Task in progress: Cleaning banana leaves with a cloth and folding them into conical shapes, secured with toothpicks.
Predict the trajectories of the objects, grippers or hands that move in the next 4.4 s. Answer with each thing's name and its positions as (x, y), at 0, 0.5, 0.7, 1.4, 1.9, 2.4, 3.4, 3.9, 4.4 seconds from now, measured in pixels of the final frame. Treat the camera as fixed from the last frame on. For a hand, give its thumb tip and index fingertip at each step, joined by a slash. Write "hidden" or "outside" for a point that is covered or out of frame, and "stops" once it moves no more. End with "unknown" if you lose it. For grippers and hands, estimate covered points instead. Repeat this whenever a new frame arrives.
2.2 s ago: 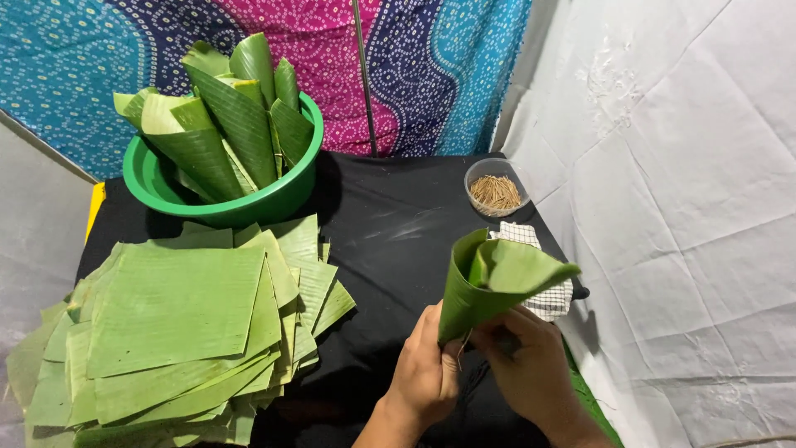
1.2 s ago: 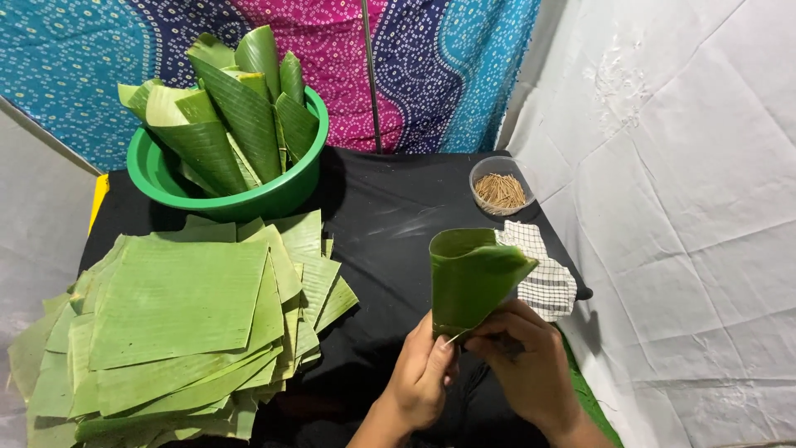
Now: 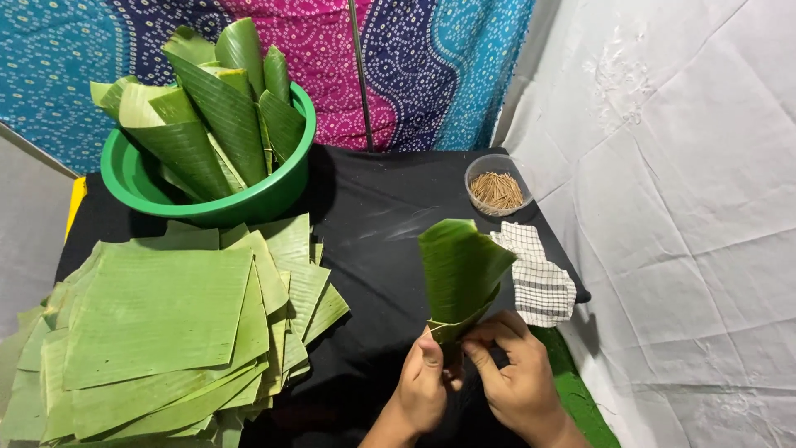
folded banana leaf cone: (460, 276) (466, 276) (466, 274) (446, 282) (441, 276) (435, 272) (433, 296) (437, 266) (432, 283)
white checkered cloth: (535, 274) (535, 274) (535, 274) (535, 274) (514, 260) (424, 284) (443, 263) (399, 285) (472, 262)
left hand: (427, 339)/(469, 318) (463, 345)/(478, 345) (464, 344)/(476, 354) (427, 326)/(431, 323) (428, 310)/(428, 323) (426, 317)/(427, 328) (426, 320)/(427, 329) (426, 321)/(426, 328) (420, 320)/(421, 322)
right hand: (468, 348)/(468, 347) (469, 342)/(474, 344) (467, 342)/(471, 345) (518, 279)/(521, 241) (513, 253)/(519, 229) (432, 295)/(413, 280) (446, 263)/(440, 252) (419, 300)/(407, 282) (473, 258)/(470, 244)

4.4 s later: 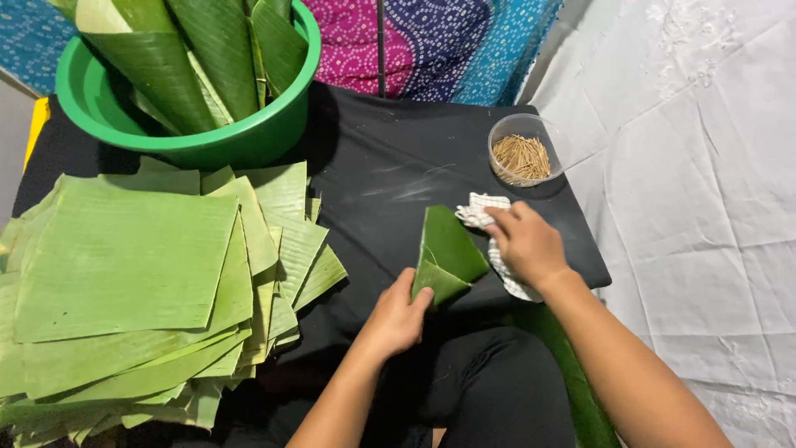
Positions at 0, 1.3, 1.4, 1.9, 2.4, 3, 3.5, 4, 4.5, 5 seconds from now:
folded banana leaf cone: (445, 255) (469, 245) (453, 268) (456, 258) (448, 268) (470, 250) (458, 258) (454, 240) (408, 226) (256, 43)
white checkered cloth: (494, 236) (438, 271) (454, 258) (447, 253) (479, 253) (429, 269) (527, 244) (533, 213) stops
left hand: (429, 294)/(429, 295) (432, 302)/(429, 295) (433, 301)/(429, 293) (433, 300)/(428, 295) (432, 300)/(427, 291) (430, 302)/(424, 294) (428, 298)/(424, 289) (432, 305)/(426, 280) (384, 294)/(380, 279) (271, 146)/(262, 127)
right hand: (489, 232)/(487, 216) (436, 272)/(426, 254) (450, 259)/(441, 242) (447, 263)/(441, 247) (477, 248)/(477, 234) (443, 291)/(422, 272) (550, 234)/(528, 214) (482, 291)/(488, 256) (419, 286)/(417, 275) (310, 101)/(298, 80)

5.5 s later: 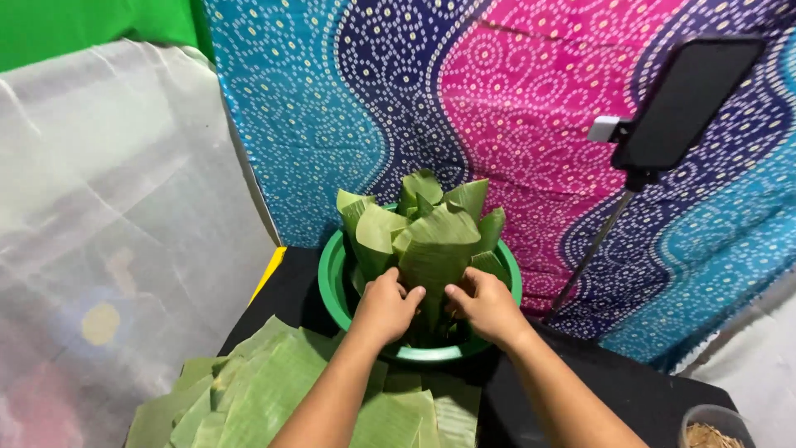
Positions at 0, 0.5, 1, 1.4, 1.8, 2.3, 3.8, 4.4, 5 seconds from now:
folded banana leaf cone: (437, 259) (432, 277) (431, 285) (421, 304) stops
square banana leaf piece: (292, 398) (292, 398) (292, 398) (292, 398) (292, 398) (325, 429) outside stops
left hand: (422, 292)/(399, 281) (419, 301)/(402, 310) (411, 302)/(382, 286) (277, 425)/(262, 413) outside/(222, 421) (247, 441)/(236, 444) outside outside outside
right hand: (441, 291)/(451, 300) (444, 299)/(463, 288) (450, 303)/(481, 265) (433, 413)/(440, 384) (409, 416)/(425, 376) (414, 407)/(420, 385) outside outside outside

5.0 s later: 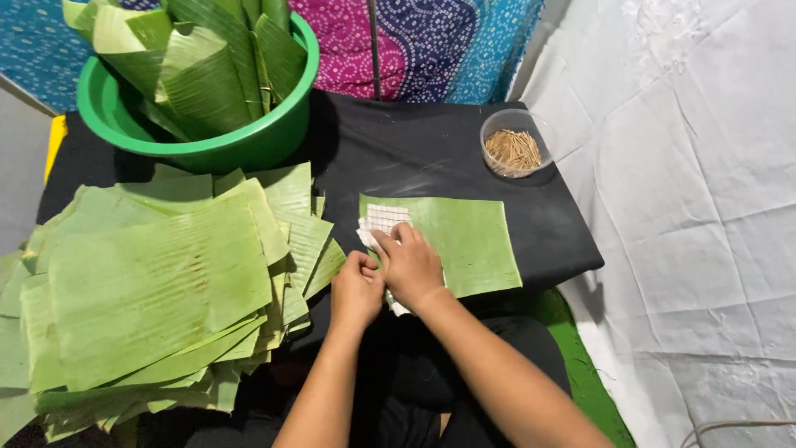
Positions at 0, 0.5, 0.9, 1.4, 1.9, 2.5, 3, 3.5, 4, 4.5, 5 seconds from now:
white checkered cloth: (384, 243) (496, 229) (397, 219) (456, 216) (379, 240) (493, 222) (398, 242) (508, 220) (390, 217) (532, 217) (561, 219)
square banana leaf piece: (448, 245) (437, 249) (445, 246) (434, 249) (450, 245) (431, 249) (450, 245) (436, 248) (457, 243) (443, 248) (442, 248)
right hand: (382, 246)/(382, 234) (485, 231)/(488, 220) (400, 218)/(396, 206) (457, 217)/(449, 207) (383, 241)/(375, 229) (489, 219)/(489, 214) (392, 250)/(387, 239) (495, 209)/(496, 202) (378, 225)/(374, 212) (524, 212)/(523, 205) (506, 288)/(495, 271)

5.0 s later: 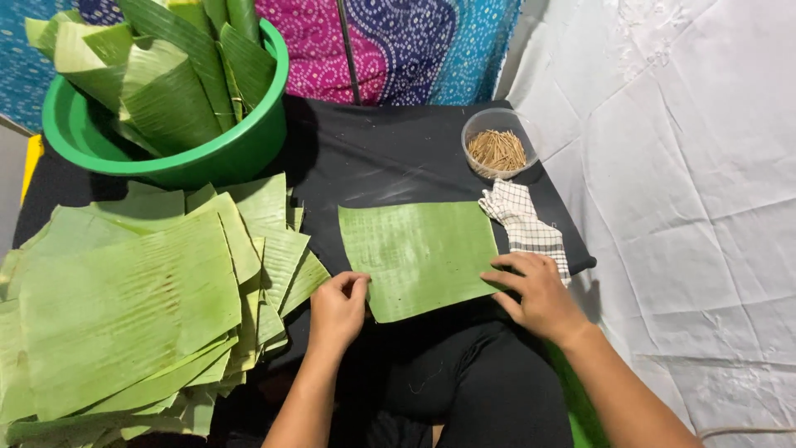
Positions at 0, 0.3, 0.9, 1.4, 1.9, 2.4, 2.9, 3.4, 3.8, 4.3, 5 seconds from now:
white checkered cloth: (526, 228) (526, 228) (526, 228) (513, 230) (325, 194) (330, 164) (383, 230) (400, 209) (396, 218) (384, 221) (475, 221)
square banana leaf piece: (423, 258) (430, 274) (433, 263) (434, 266) (420, 266) (415, 269) (449, 249) (416, 262) (438, 256) (459, 247) (428, 262)
left hand: (360, 290)/(370, 284) (371, 301)/(379, 286) (363, 253)/(362, 259) (361, 255)/(360, 263) (361, 253)/(359, 261) (359, 254)/(357, 263) (360, 255)/(359, 260) stops
right hand: (495, 294)/(483, 277) (527, 271)/(517, 260) (470, 200)/(474, 195) (534, 213)/(535, 211) (436, 184)/(440, 190) (440, 176)/(438, 185) (389, 252)/(374, 234) (423, 215)/(421, 202) (401, 224)/(401, 217) (398, 229)/(404, 227) (481, 216)/(484, 206)

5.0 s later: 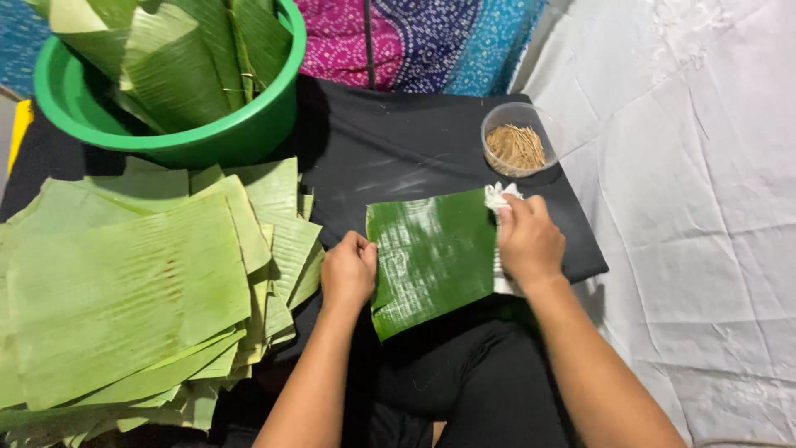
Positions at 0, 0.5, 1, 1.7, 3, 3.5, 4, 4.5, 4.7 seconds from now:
white checkered cloth: (502, 224) (446, 224) (549, 213) (563, 252) stops
square banana leaf piece: (438, 259) (432, 259) (440, 258) (453, 227) (437, 256) (472, 238) (474, 241) (456, 264) (455, 264)
left hand: (374, 250)/(369, 255) (372, 250)/(367, 256) (371, 248)/(365, 255) (392, 221)/(402, 222) (372, 209)/(372, 213) (419, 224)/(425, 221) (451, 265)/(455, 264) (489, 287)/(487, 294) (490, 304)/(493, 301)
right hand: (497, 215)/(499, 205) (434, 227)/(435, 217) (538, 209)/(542, 199) (527, 195)/(514, 186) (504, 284)/(502, 285) (499, 232)/(494, 233) (516, 211)/(497, 196) (497, 237)/(458, 237) (502, 239)/(469, 226)

